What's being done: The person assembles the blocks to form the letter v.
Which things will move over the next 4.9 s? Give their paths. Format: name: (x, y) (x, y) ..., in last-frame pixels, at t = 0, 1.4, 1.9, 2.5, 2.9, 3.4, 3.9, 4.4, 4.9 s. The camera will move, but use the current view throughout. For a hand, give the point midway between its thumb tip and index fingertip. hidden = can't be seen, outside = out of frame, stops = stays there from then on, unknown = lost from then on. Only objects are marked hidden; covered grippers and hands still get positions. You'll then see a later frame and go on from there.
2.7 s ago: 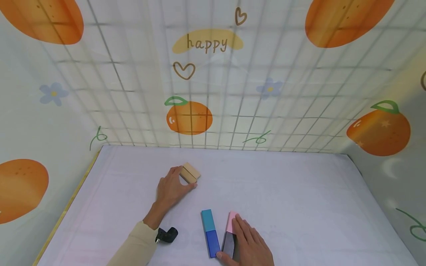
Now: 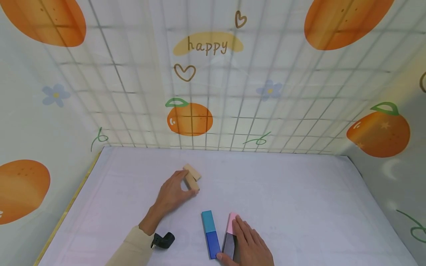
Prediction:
plain wooden block: (192, 183) (197, 187) (198, 189) (200, 191) (200, 192) (202, 193) (203, 196) (204, 198) (204, 199)
left hand: (207, 179) (213, 184) (215, 186) (216, 187) (216, 187) (218, 188) (219, 191) (220, 194) (220, 194)

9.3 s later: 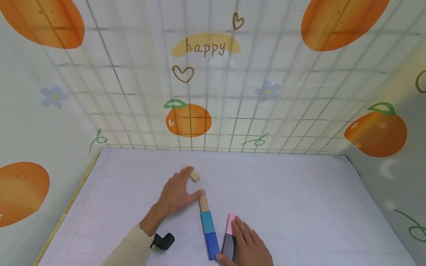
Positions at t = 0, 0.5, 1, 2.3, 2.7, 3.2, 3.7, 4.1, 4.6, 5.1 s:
left hand: (212, 177) (208, 173) (205, 172) (204, 172) (206, 178) (217, 203) (223, 211) (223, 214) (223, 217) (223, 217)

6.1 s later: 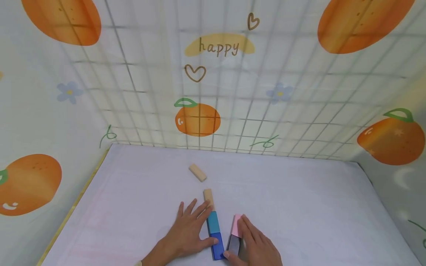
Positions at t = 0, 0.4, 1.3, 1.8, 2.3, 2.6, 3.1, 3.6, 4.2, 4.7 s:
right hand: (243, 231) (245, 228) (248, 204) (244, 194) (243, 192) (243, 191) (241, 188) (240, 187) stops

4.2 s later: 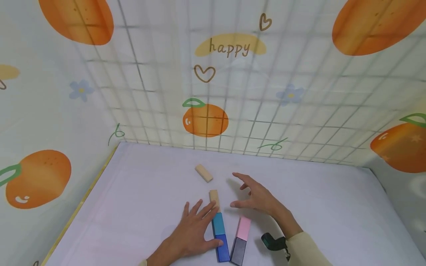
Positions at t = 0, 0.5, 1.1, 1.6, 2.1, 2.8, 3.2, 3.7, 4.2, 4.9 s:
right hand: (245, 186) (245, 186) (243, 185) (240, 185) (240, 185) (240, 185) (238, 183) (234, 181) (232, 180) (227, 177)

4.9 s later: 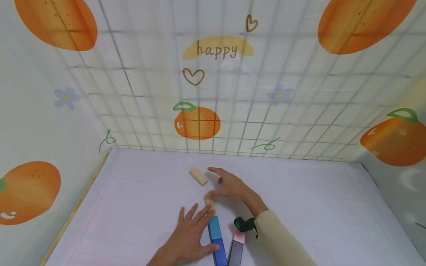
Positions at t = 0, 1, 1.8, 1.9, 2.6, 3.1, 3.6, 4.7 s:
right hand: (221, 179) (216, 178) (215, 175) (215, 175) (214, 173) (211, 175) (215, 174) (216, 173)

